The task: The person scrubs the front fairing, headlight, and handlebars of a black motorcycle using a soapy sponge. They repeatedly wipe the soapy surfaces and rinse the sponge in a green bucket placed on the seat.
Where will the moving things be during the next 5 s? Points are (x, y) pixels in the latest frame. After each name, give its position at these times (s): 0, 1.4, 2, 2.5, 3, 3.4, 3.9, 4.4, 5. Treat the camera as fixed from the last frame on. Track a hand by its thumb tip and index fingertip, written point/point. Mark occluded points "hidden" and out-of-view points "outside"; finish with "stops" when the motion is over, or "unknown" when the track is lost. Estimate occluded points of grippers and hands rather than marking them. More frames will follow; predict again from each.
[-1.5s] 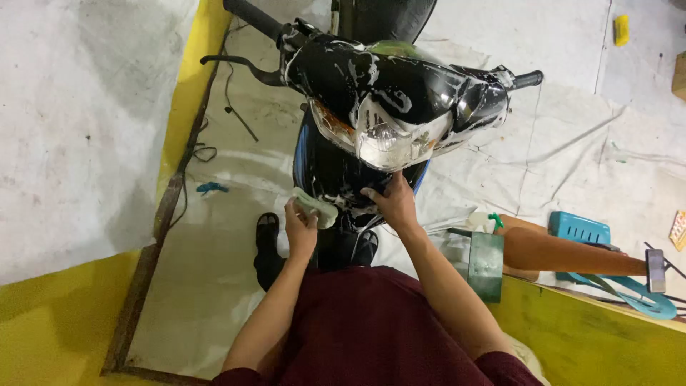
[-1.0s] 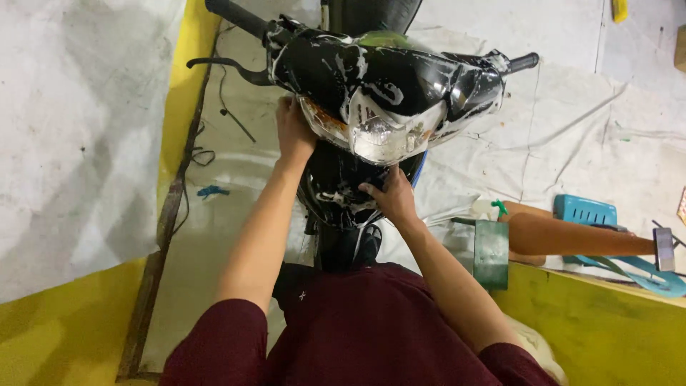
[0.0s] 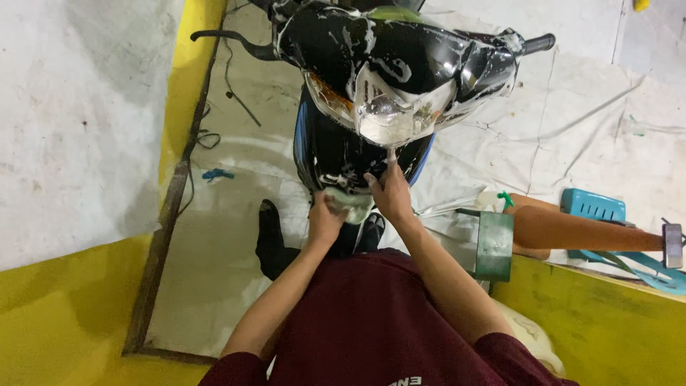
pale green sponge: (348, 204) (405, 178) (338, 141) (420, 153) (389, 170) (393, 171) (397, 171) hidden hidden
left hand: (348, 211)/(331, 197) (332, 180)/(334, 177) (325, 157)/(321, 142) (352, 164)/(342, 131) (363, 161)/(359, 132) (368, 170)/(351, 130) (364, 174)/(352, 132) (368, 177)/(354, 129) (366, 175)/(363, 133)
right hand: (368, 178)/(393, 146) (412, 182)/(415, 181) (345, 170)/(340, 152) (404, 152)/(411, 141) (387, 182)/(382, 165) (425, 131)/(439, 111) (396, 165)/(406, 143) (417, 133)/(441, 112) (423, 125)/(442, 98)

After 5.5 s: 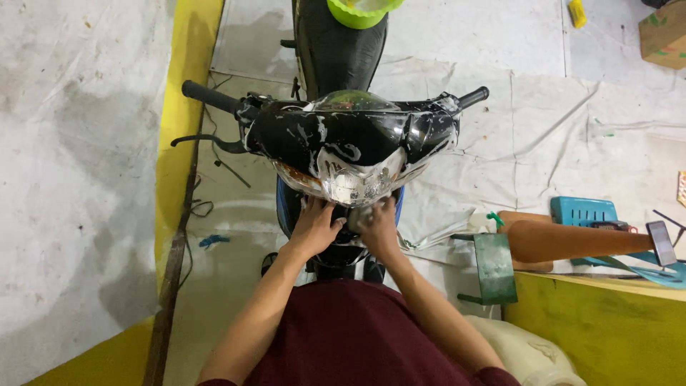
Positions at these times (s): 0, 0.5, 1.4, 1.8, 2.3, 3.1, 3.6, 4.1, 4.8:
pale green sponge: (362, 217) (375, 219) (396, 222) (405, 190) (392, 218) (351, 253) (292, 239) (355, 133) (372, 111)
left hand: (344, 221)/(335, 189) (343, 221)/(339, 193) (343, 221)/(329, 189) (342, 222)/(327, 188) (342, 222)/(327, 189) (335, 224)/(322, 193) (275, 229)/(281, 237) (288, 162)/(284, 156) (251, 129)/(248, 128)
right hand: (361, 219)/(366, 195) (387, 181)/(400, 161) (392, 226)/(402, 205) (400, 181)/(408, 166) (389, 226)/(396, 207) (347, 265)/(352, 253) (289, 260)/(290, 248) (347, 167)/(351, 137) (366, 141)/(374, 101)

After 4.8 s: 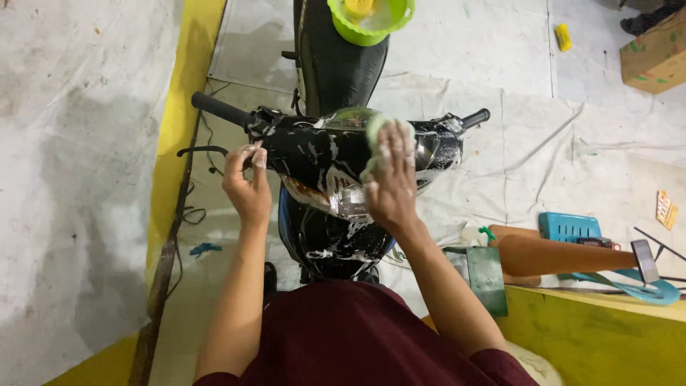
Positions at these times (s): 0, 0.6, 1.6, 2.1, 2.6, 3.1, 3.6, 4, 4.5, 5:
pale green sponge: (382, 139) (271, 141) (282, 176) (370, 214) (349, 196) (409, 153) (268, 144) (361, 130) (455, 131) (429, 156)
left hand: (261, 151)/(257, 150) (256, 160)/(249, 151) (253, 158)/(254, 144) (254, 162)/(252, 148) (254, 163)/(250, 150) (251, 164)/(249, 150) (249, 164)/(252, 156) (246, 166)/(249, 150) (249, 168)/(248, 152) (257, 162)/(251, 156)
right hand: (375, 168)/(384, 130) (280, 185)/(263, 152) (290, 210)/(274, 194) (365, 241)/(356, 224) (350, 223)/(343, 204) (393, 180)/(403, 151) (275, 179)/(254, 153) (345, 159)/(346, 137) (454, 147)/(461, 125) (410, 177)/(422, 152)

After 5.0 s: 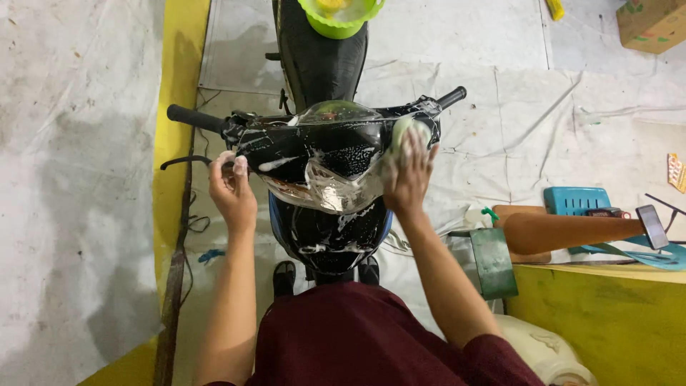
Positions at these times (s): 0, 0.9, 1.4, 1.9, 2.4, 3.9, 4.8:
pale green sponge: (408, 137) (365, 143) (279, 126) (243, 142) (329, 204) (375, 179) (404, 181)
right hand: (392, 160)/(401, 134) (347, 171)/(359, 144) (267, 155)/(271, 123) (250, 183)/(233, 156) (336, 222)/(315, 215) (367, 196)/(371, 179) (405, 187)/(420, 166)

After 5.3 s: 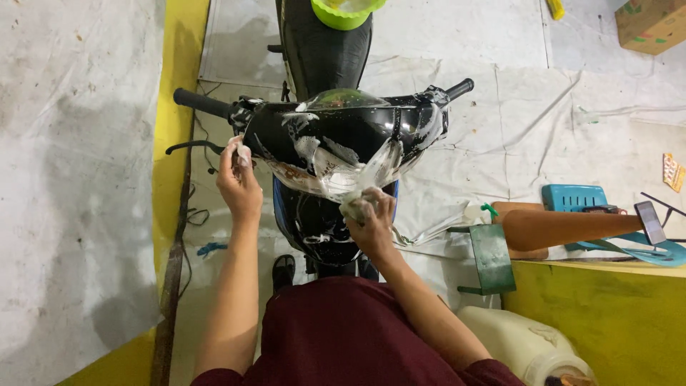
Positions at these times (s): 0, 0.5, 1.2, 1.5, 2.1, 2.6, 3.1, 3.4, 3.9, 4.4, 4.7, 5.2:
pale green sponge: (359, 208) (407, 175) (372, 201) (380, 200) (311, 212) (320, 214) (313, 205) (305, 197) (310, 202) (310, 202) (316, 203) (336, 209)
left hand: (242, 153)/(238, 141) (244, 154)/(240, 141) (243, 153)/(239, 140) (243, 157)/(237, 143) (303, 209)/(304, 200) (325, 213)/(312, 198) (343, 210)/(295, 199) (336, 203)/(292, 191) (338, 214)/(311, 193) (340, 214)/(311, 193) (338, 211)/(302, 194) (355, 220)/(317, 197)
right hand: (348, 217)/(354, 204) (405, 178)/(424, 162) (384, 198)/(399, 185) (395, 189)/(382, 175) (338, 210)/(326, 204) (383, 166)/(379, 155) (370, 125)/(373, 114) stops

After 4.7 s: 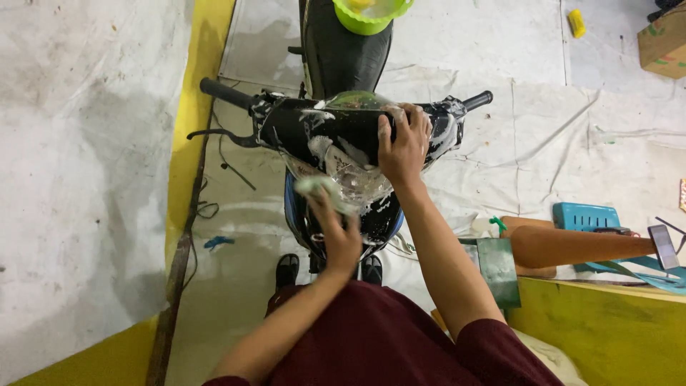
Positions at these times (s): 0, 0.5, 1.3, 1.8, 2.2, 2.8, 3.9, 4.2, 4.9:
pale green sponge: (325, 193) (344, 201) (359, 188) (367, 181) (350, 185) (437, 124) (395, 123) (380, 120) (302, 120)
left hand: (346, 203)/(312, 183) (362, 213)/(327, 188) (342, 211)/(347, 186) (327, 194)/(316, 179) (310, 118)/(307, 104) (293, 110)/(299, 104) (273, 124)/(266, 108) (271, 124)/(265, 108) (236, 138)/(257, 108)
right hand: (382, 119)/(388, 108) (384, 118)/(387, 104) (359, 215)/(355, 195) (356, 206)/(356, 195) (346, 207)/(344, 199) (433, 150)/(440, 135) (362, 149)/(388, 115) (348, 151)/(371, 113) (269, 157)/(280, 111)

